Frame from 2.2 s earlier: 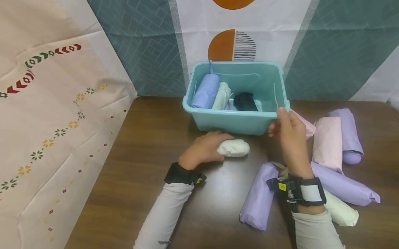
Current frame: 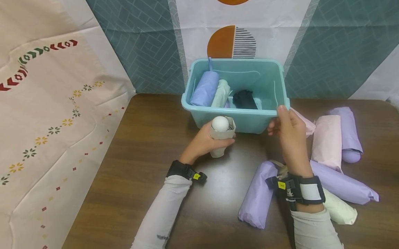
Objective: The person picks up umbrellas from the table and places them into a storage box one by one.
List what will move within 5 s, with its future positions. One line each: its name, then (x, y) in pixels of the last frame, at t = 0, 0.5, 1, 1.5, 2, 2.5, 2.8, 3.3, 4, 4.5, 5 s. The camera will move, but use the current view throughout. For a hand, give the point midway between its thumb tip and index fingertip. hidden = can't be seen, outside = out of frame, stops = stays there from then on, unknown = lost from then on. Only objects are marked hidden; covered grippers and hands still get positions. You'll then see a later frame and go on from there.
off-white folded umbrella: (221, 137) (217, 137) (218, 137) (218, 138) (223, 140) (216, 133) (212, 120) (214, 85) (223, 67) (226, 73) (226, 82)
left hand: (230, 134) (224, 132) (224, 131) (225, 133) (232, 136) (224, 127) (220, 111) (222, 75) (234, 57) (238, 67) (235, 75)

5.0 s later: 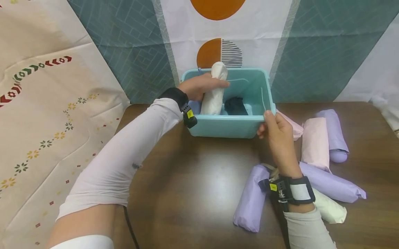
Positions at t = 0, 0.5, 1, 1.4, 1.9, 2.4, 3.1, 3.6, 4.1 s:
off-white folded umbrella: (214, 91) (220, 98) (229, 104) stops
left hand: (223, 84) (222, 95) (222, 104) (223, 97) (234, 88) (218, 102) (215, 134) (242, 149) (258, 168)

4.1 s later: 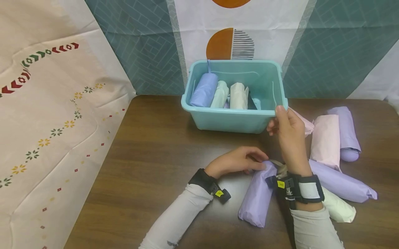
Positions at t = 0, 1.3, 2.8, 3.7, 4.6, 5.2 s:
lavender folded umbrella: (258, 194) (237, 166) (216, 142) (219, 150) (220, 151) (224, 149)
left hand: (265, 164) (226, 144) (210, 133) (213, 135) (226, 142) (232, 151)

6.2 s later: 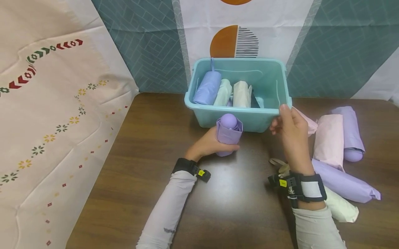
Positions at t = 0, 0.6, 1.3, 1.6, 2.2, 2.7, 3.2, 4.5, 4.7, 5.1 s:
lavender folded umbrella: (228, 136) (228, 135) (227, 117) (225, 88) (228, 65) (232, 80) (235, 90) stops
left hand: (235, 139) (231, 140) (232, 117) (232, 92) (238, 66) (239, 83) (234, 92) (231, 97) (234, 95) (236, 90)

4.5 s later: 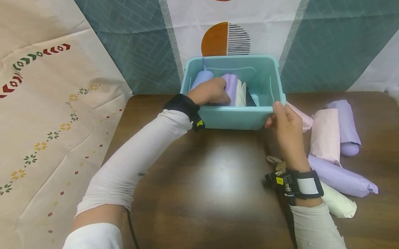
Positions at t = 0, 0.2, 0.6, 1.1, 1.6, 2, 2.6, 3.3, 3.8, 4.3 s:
left hand: (224, 95) (227, 93) (229, 88) (202, 74) (173, 89) (181, 100) (182, 105) stops

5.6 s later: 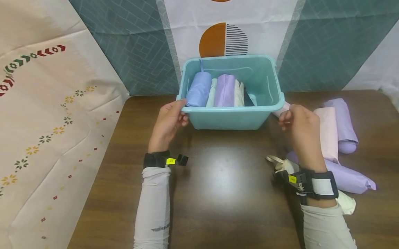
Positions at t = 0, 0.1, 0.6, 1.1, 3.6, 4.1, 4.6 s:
pale pink folded umbrella: (284, 109) (284, 109) (284, 109) (284, 109) (288, 119) (290, 112) (296, 101)
right hand: (287, 112) (287, 112) (290, 108) (298, 96) (272, 102) (279, 97) (291, 85)

